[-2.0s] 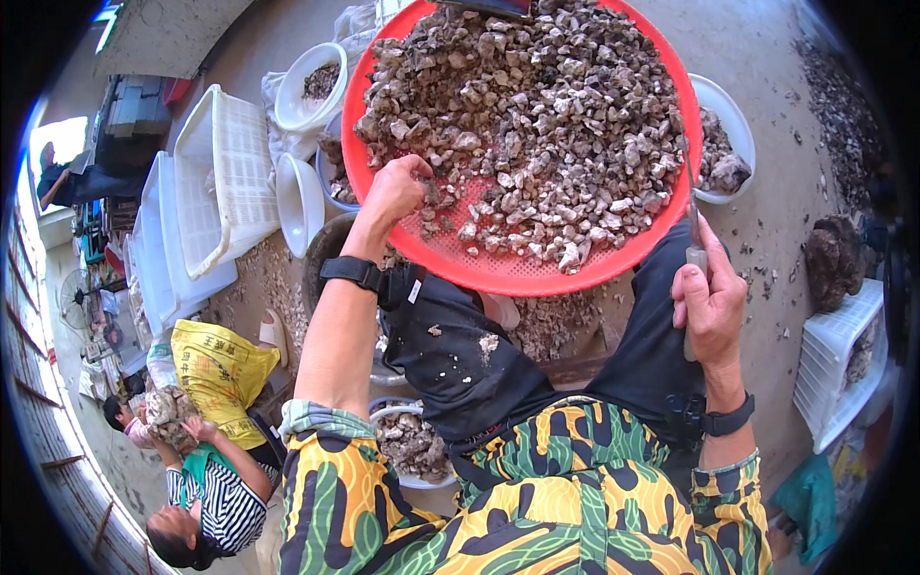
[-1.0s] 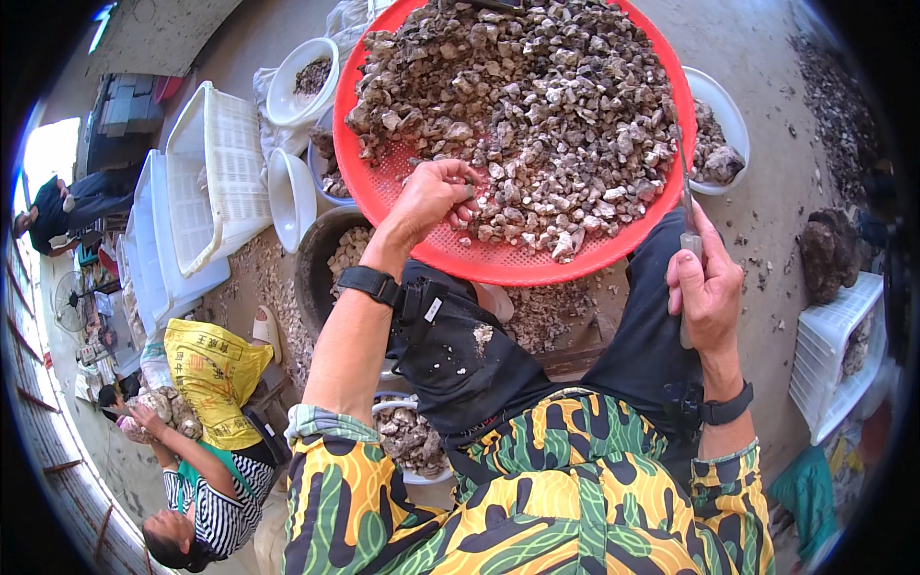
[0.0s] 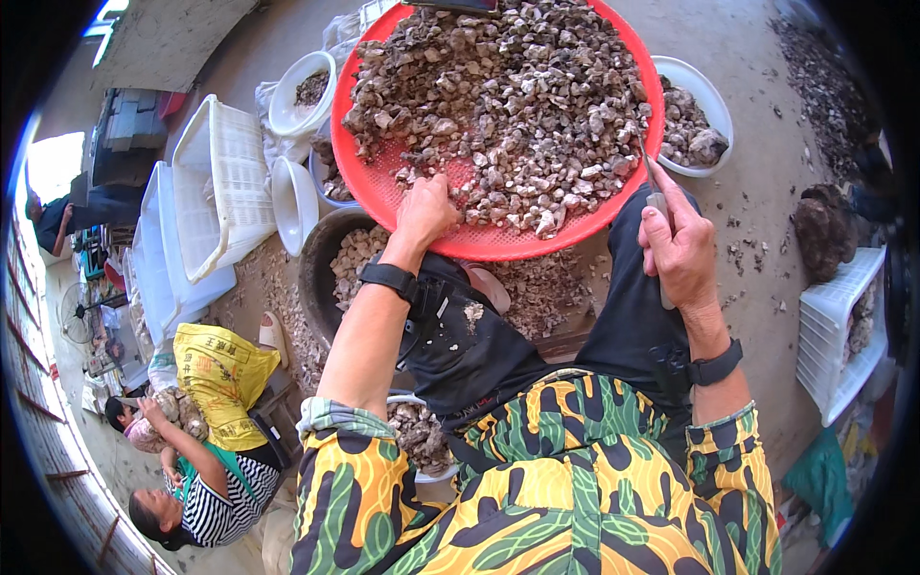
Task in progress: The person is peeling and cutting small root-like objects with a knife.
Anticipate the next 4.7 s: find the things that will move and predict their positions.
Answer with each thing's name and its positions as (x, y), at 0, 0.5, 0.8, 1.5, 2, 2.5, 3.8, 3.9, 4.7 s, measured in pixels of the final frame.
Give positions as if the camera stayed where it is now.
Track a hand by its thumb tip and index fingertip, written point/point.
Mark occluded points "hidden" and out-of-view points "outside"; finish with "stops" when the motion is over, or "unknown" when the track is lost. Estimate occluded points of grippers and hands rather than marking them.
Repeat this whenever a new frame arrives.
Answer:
knife with grey handle: (655, 198) (657, 193) (655, 192) (541, 313) (533, 323) (563, 313) (558, 342) stops
small grey-brown root piece: hidden (458, 198) (470, 220) (472, 275) (500, 297) (512, 303) (507, 328) stops
left hand: (450, 207)/(444, 187) (456, 199)/(460, 181) (464, 224)/(468, 200) (471, 294)/(467, 257) (502, 313)/(494, 280) (512, 322)/(511, 289) (478, 335)/(507, 307) (477, 335)/(507, 307) (472, 325)/(501, 304)
right hand: (653, 207)/(647, 163) (651, 204)/(648, 161) (649, 204)/(645, 161) (563, 339)/(525, 287) (552, 346)/(519, 293) (569, 332)/(546, 272) (570, 361)/(530, 310) stops

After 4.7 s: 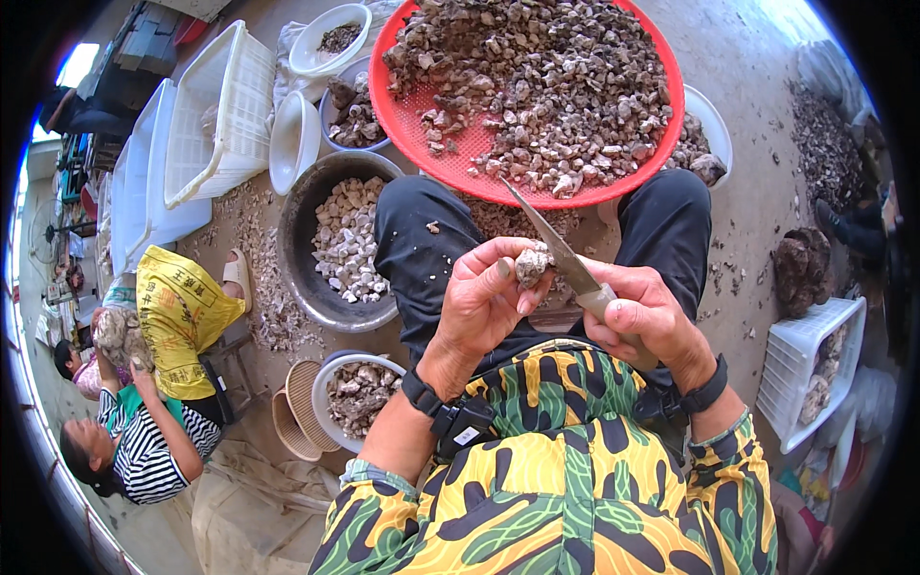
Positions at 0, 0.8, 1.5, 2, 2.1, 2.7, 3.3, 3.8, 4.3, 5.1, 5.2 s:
knife with grey handle: (591, 293) (602, 263) (676, 206) (692, 195) (707, 197) (694, 201) stops
small grey-brown root piece: (532, 264) (502, 242) (383, 148) hidden hidden hidden hidden hidden hidden hidden hidden
dark brown root piece: hidden hidden hidden hidden hidden hidden (463, 112) (465, 133) hidden hidden hidden
left hand: (498, 258)/(530, 245) (487, 242)/(504, 225) (364, 130)/(369, 124) (470, 175)/(467, 154) (470, 153)/(476, 136) (443, 139)/(447, 134) (456, 125)/(449, 106) (465, 144)/(461, 118) (326, 95)/(330, 95) (458, 133)/(449, 127) (462, 133)/(454, 126)
right hand: (609, 309)/(559, 255) (609, 288)/(581, 234) (679, 217)/(670, 179) (673, 215)/(662, 180) (687, 213)/(678, 180) (698, 210)/(683, 179) (699, 204)/(682, 176) (692, 203)/(678, 173) (692, 202)/(684, 173) (701, 207)/(687, 178) (700, 207)/(686, 176)

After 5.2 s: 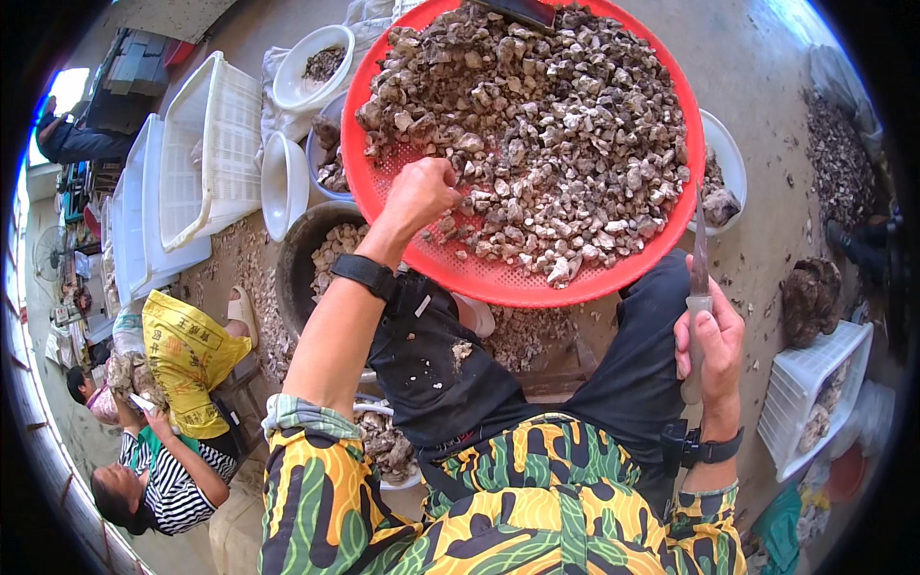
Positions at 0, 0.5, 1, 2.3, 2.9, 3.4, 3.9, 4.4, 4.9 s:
knife with grey handle: (699, 293) (700, 294) (699, 293) (538, 412) (522, 400) (521, 408) (520, 398) (536, 414) (519, 405)
pale, partly peeled root piece: hidden hidden hidden (460, 371) (459, 372) (470, 381) stops
left hand: (453, 196)/(445, 185) (460, 157)/(460, 130) (477, 190)/(468, 183) (453, 379)/(449, 354) (453, 375)/(455, 356) (470, 391)/(467, 372) stops
right hand: (702, 307)/(693, 261) (702, 310)/(694, 262) (701, 307)/(692, 260) (554, 429)/(522, 392) (539, 419)/(510, 381) (539, 424)/(507, 389) (542, 416)/(509, 378) (556, 431)/(520, 396) (533, 423)/(506, 383)

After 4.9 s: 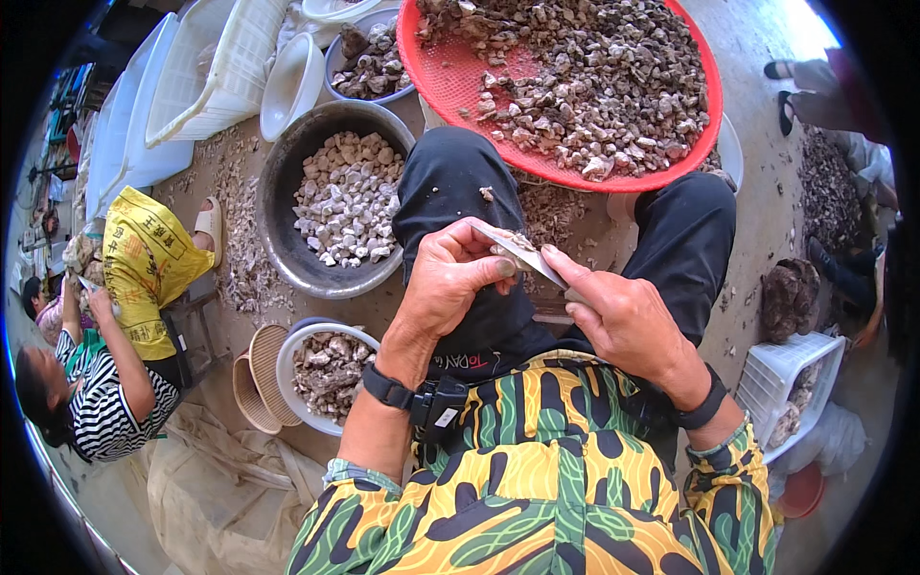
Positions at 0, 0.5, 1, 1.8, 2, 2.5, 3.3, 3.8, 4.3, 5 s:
knife with grey handle: (561, 282) (546, 273) (545, 270) (580, 292) (567, 281) (541, 270) (578, 295) (567, 276) (582, 292) (574, 289)
left hand: (511, 263)/(509, 238) (507, 259)/(503, 241) (521, 257)/(510, 230) (505, 258)/(509, 230) (504, 259)/(507, 232) (503, 259)/(506, 235) (511, 262)/(509, 230) (522, 277)/(520, 241) (517, 268)/(516, 238) (516, 261)/(527, 227)
right hand: (571, 311)/(552, 248) (558, 301)/(540, 229) (555, 292)/(536, 229) (592, 315)/(566, 253) (584, 309)/(557, 245) (552, 298)/(536, 226) (593, 317)/(562, 254) (585, 300)/(557, 237) (604, 309)/(572, 259) (591, 308)/(563, 252)

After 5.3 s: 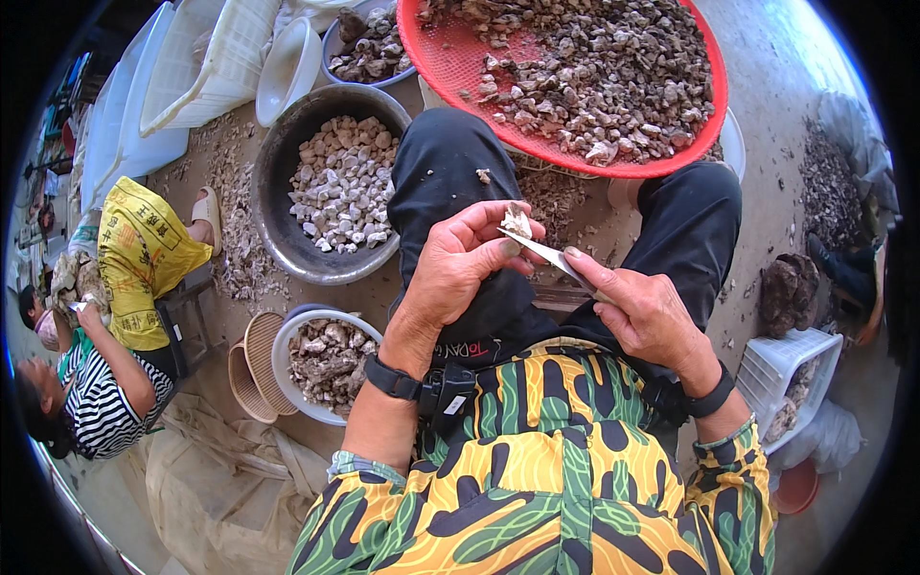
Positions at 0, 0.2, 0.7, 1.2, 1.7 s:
knife with grey handle: (584, 282) (583, 281) (562, 266) (562, 267) (568, 275)
pale, partly peeled root piece: (516, 223) (516, 224) (526, 227) stops
left hand: (515, 237)/(525, 206) (518, 240)/(526, 209) (529, 246)/(533, 216) (529, 251)/(525, 226) (534, 253)/(530, 220)
right hand: (600, 306)/(573, 248) (599, 305)/(573, 248) (583, 294)/(558, 231) (578, 299)/(556, 227) (578, 307)/(556, 232)

